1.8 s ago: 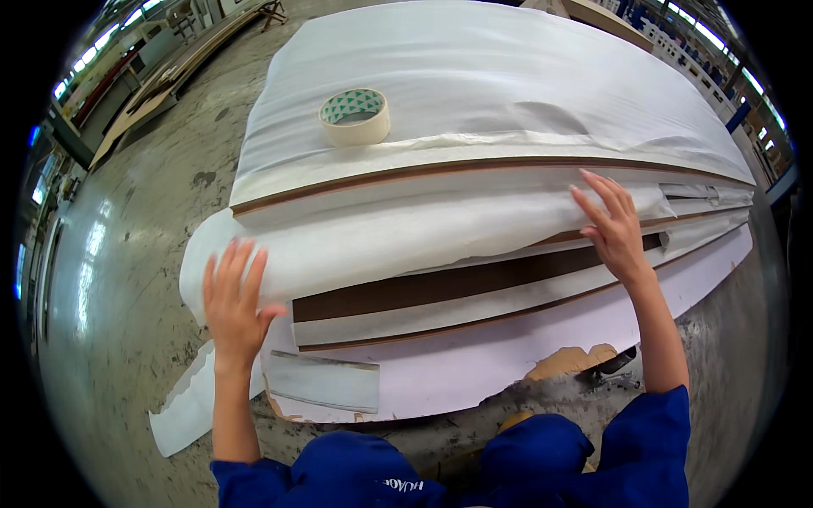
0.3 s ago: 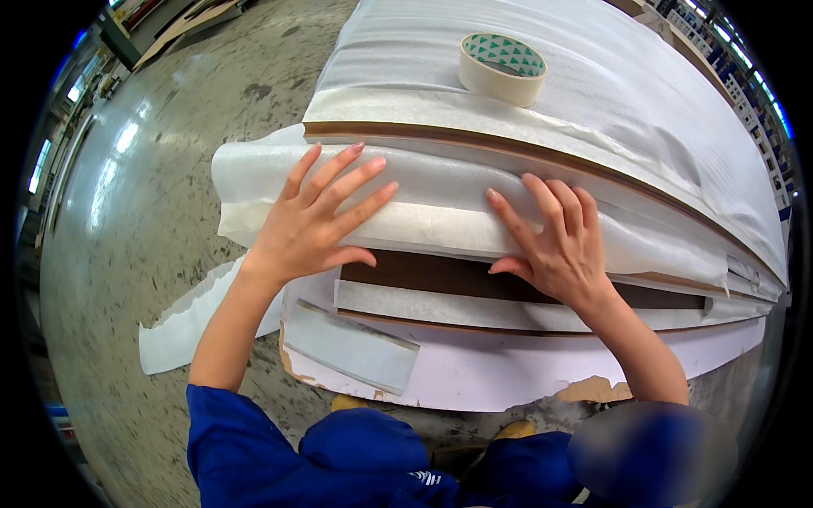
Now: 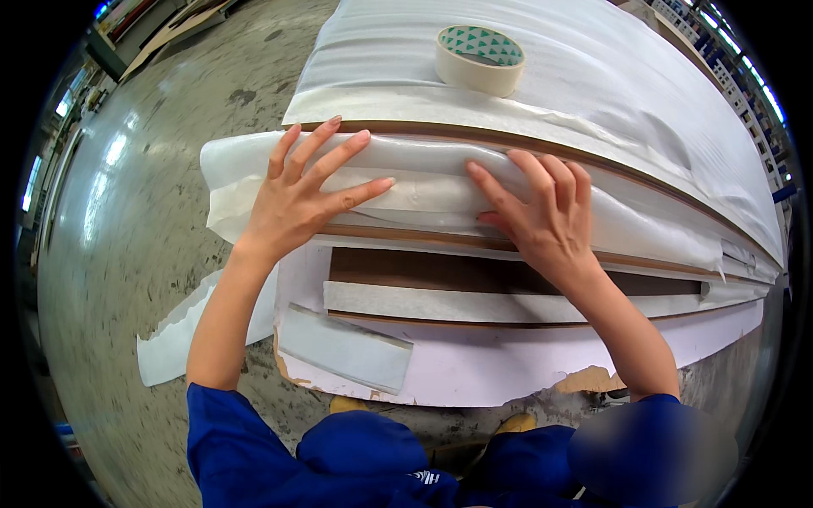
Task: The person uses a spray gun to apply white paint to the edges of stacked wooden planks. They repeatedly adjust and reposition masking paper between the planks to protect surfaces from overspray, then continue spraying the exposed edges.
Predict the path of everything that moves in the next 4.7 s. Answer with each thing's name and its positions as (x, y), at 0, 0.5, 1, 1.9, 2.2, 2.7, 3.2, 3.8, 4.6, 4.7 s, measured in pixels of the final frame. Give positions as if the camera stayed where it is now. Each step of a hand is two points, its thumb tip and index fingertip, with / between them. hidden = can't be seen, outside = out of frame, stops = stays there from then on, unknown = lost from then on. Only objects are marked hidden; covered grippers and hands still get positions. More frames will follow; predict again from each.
white masking sheet with taped edge: (438, 184) (523, 200) (553, 207) (539, 208) (530, 204) (521, 207) (518, 199) (439, 178) (431, 170) (423, 167)
left hand: (343, 192)/(384, 178) (329, 221)/(348, 191) (374, 175)/(413, 136) (402, 181)/(454, 178) (411, 180)/(462, 174) (417, 191)/(461, 186) (418, 190)/(458, 175) (334, 223)/(340, 176) (273, 202)/(278, 199) (286, 199)/(294, 193)
right hand: (490, 212)/(476, 171) (575, 238)/(576, 208) (662, 253)/(676, 231) (631, 239)/(629, 207) (613, 232)/(595, 213) (613, 225)/(611, 202) (575, 242)/(589, 192) (477, 258)/(469, 192) (473, 219)/(450, 195) (452, 208)/(429, 180)

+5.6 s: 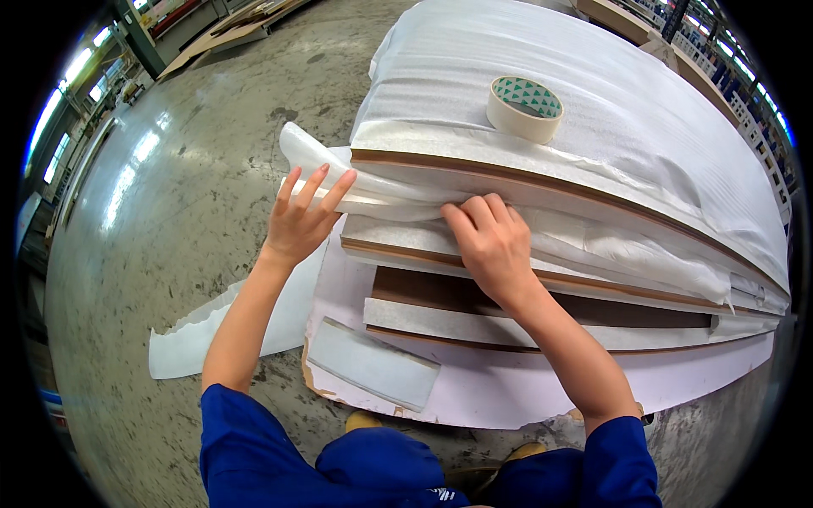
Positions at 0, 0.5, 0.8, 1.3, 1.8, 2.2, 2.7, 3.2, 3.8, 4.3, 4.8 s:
white masking sheet with taped edge: (489, 212) (493, 220) (488, 221) (497, 223) (497, 222) (600, 239) (644, 236) (648, 243) (650, 230) (662, 243) (667, 241)
short white masking sheet: (746, 290) (746, 290) (746, 290) (746, 290) (746, 290) (746, 290) (746, 290) (746, 290) (744, 289) (742, 291) (730, 280)
left hand: (340, 200)/(345, 187) (340, 217)/(351, 207) (334, 217)/(330, 219) (354, 240)/(367, 213) (364, 209)/(362, 175) (410, 262)/(435, 247) (657, 276)/(679, 275) (666, 283)/(680, 280) (708, 268)/(724, 271) (700, 275)/(716, 283) (697, 280)/(711, 285)
right hand: (460, 228)/(450, 211) (407, 237)/(408, 206) (378, 239)/(398, 196) (400, 257)/(414, 201) (379, 235)/(401, 187) (635, 329)/(646, 305) (689, 291)/(708, 275) (726, 308)/(730, 305) (719, 272)/(721, 273) (717, 289)/(719, 288) (741, 289)/(742, 285)

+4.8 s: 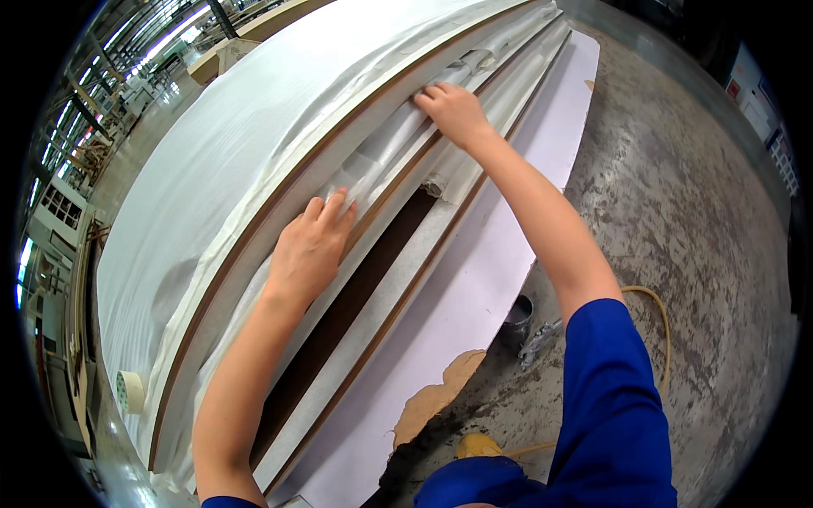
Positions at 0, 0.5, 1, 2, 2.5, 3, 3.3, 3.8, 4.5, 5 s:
white masking sheet with taped edge: (254, 286) (249, 293) (237, 345) stops
spray gun with paint cup and hose: (530, 333) (530, 333) (528, 338) (534, 379) (526, 407) (514, 412) (572, 429) (680, 260) (556, 45) (545, 49)
left hand: (326, 237)/(350, 206) (323, 242)/(347, 212) (340, 440)/(353, 429) (313, 449)/(320, 443) (292, 230)/(307, 213) (307, 226)/(331, 204) (265, 290)/(284, 261) outside (648, 506)/outside (666, 500)/outside
right hand: (431, 107)/(425, 103) (467, 116)/(453, 96) (535, 343)/(536, 308) (550, 398)/(545, 387) (540, 420)/(540, 415) (528, 432)/(528, 427) (578, 464)/(577, 460) (675, 321)/(667, 297) (572, 86)/(570, 90) (559, 90)/(559, 92)

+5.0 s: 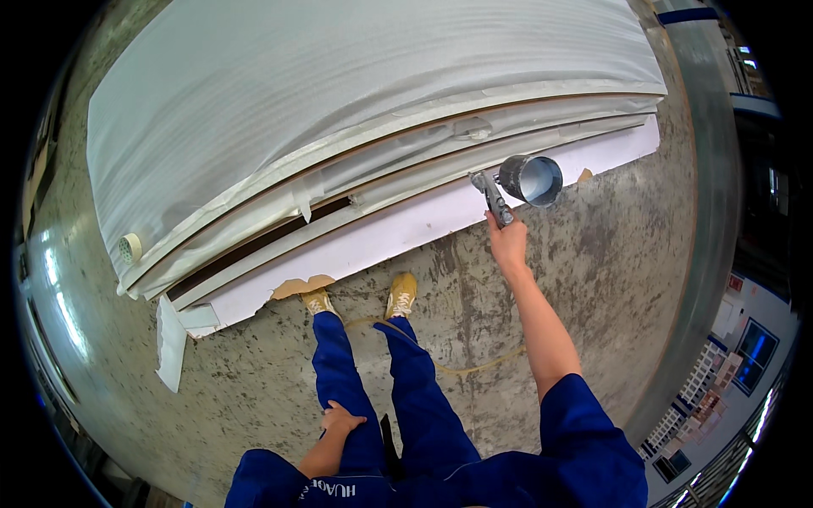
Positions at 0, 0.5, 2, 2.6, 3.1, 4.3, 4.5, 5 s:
white masking sheet with torn edge: (170, 345) (170, 345) (170, 345) (170, 345) (170, 345) (170, 345) (167, 354) (173, 364)
spray gun with paint cup and hose: (511, 190) (495, 192) (441, 206) (476, 190) (517, 187) (383, 286) (387, 290) (384, 296)
right hand: (489, 213)/(497, 206) (476, 216)/(483, 208) (428, 232)/(435, 221) (458, 215)/(466, 206) (494, 210)/(503, 205) (381, 298)/(385, 296) (384, 303)/(388, 298) (381, 308)/(386, 301)

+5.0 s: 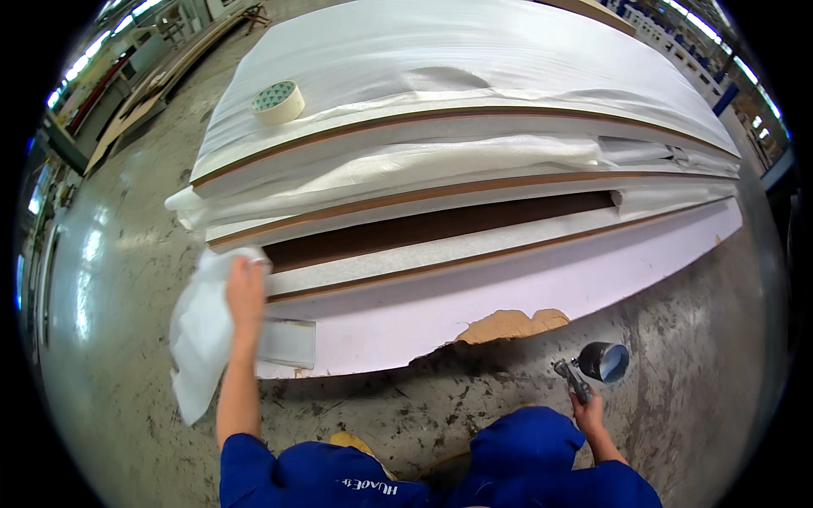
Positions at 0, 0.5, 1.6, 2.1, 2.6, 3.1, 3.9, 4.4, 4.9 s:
white masking sheet with torn edge: (203, 330) (401, 262) (587, 237) (617, 240) (594, 244) (531, 264) (470, 278) (416, 305) (379, 304)
spray gun with paint cup and hose: (587, 372) (593, 372) (596, 334) (574, 343) (562, 340) stops
left hand: (252, 264)/(246, 264) (492, 236)/(485, 227) (577, 258)/(588, 219) (510, 288)/(527, 253) (479, 305)/(499, 266) (379, 318)/(386, 300) (327, 330)/(318, 306) (337, 416)/(310, 384) (260, 361)/(266, 351)
right hand: (572, 395)/(577, 387) (578, 393)/(584, 381) (583, 354)/(588, 345) (565, 364)/(568, 348) (555, 367)/(561, 349) (555, 361)/(561, 363) (613, 348)/(616, 342) (518, 263)/(507, 229) (515, 230)/(510, 204)

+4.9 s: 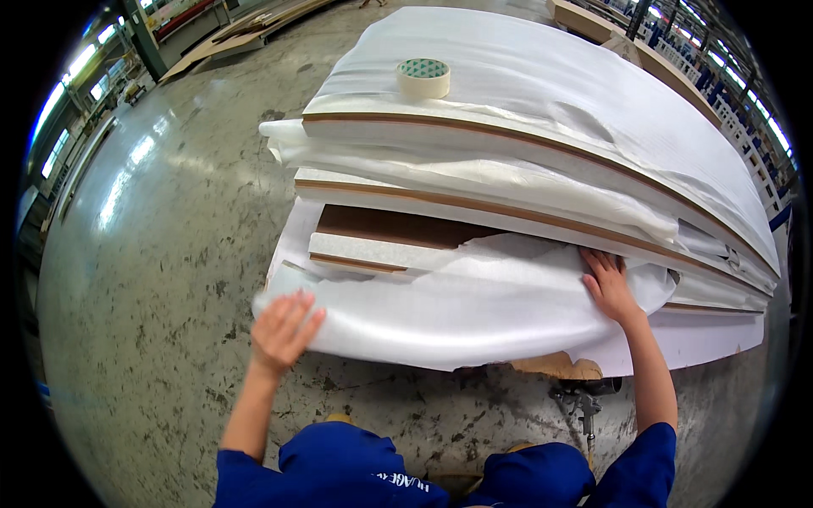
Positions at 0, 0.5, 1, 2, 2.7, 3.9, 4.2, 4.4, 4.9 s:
white masking sheet with torn edge: (464, 302) (462, 262) (465, 271) (464, 270) (505, 264) (522, 270) stops
spray gun with paint cup and hose: (584, 398) (584, 398) (584, 398) (584, 398) (584, 398) (584, 398) (584, 398) (578, 396) (589, 414)
left hand: (309, 318)/(322, 310) (297, 264)/(318, 239) (411, 268)/(421, 240) (297, 213)/(284, 199) (299, 203)/(300, 197) (261, 205)/(265, 203) (238, 260)/(240, 251) (318, 293)/(323, 286) (536, 438)/(543, 433)
right hand: (586, 278)/(587, 253) (587, 255)/(594, 251) (546, 286)/(551, 266) (535, 267)/(539, 251) (628, 269)/(636, 261) (664, 364)/(663, 362) (582, 418)/(590, 412) (563, 413)/(563, 413) (570, 434)/(571, 427)

